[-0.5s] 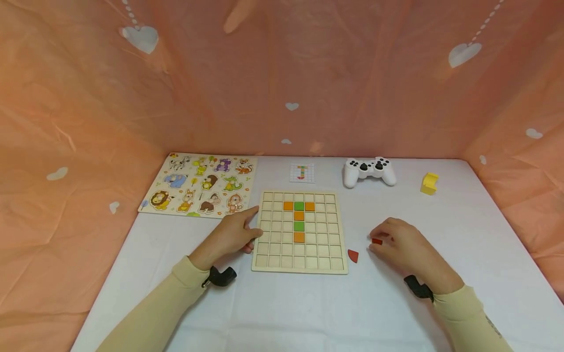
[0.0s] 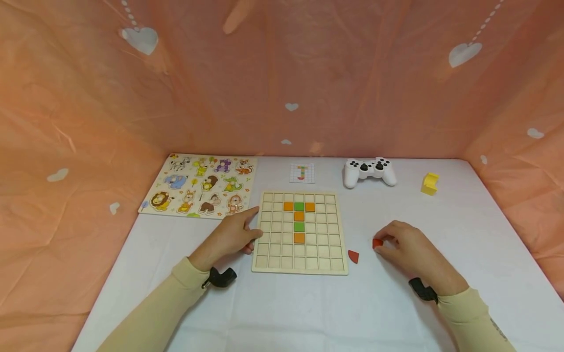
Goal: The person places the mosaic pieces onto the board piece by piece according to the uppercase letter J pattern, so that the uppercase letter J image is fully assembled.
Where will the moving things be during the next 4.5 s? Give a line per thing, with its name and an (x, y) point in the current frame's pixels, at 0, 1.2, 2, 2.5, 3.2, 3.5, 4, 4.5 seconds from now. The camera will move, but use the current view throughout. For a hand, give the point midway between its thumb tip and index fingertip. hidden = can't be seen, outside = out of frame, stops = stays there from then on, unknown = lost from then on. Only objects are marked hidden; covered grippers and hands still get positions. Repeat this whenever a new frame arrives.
red quarter-circle mosaic piece: (377, 242) (320, 239) (299, 248) stops
right hand: (372, 247) (316, 244) (294, 251) (294, 252) (296, 250) (296, 249) (318, 246) (351, 257)

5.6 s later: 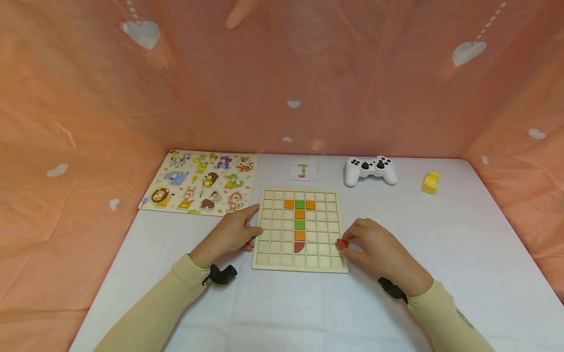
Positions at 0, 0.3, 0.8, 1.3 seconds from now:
red quarter-circle mosaic piece: (341, 244) (318, 238) (287, 242) (286, 246)
right hand: (339, 248) (317, 242) (286, 246) (284, 249)

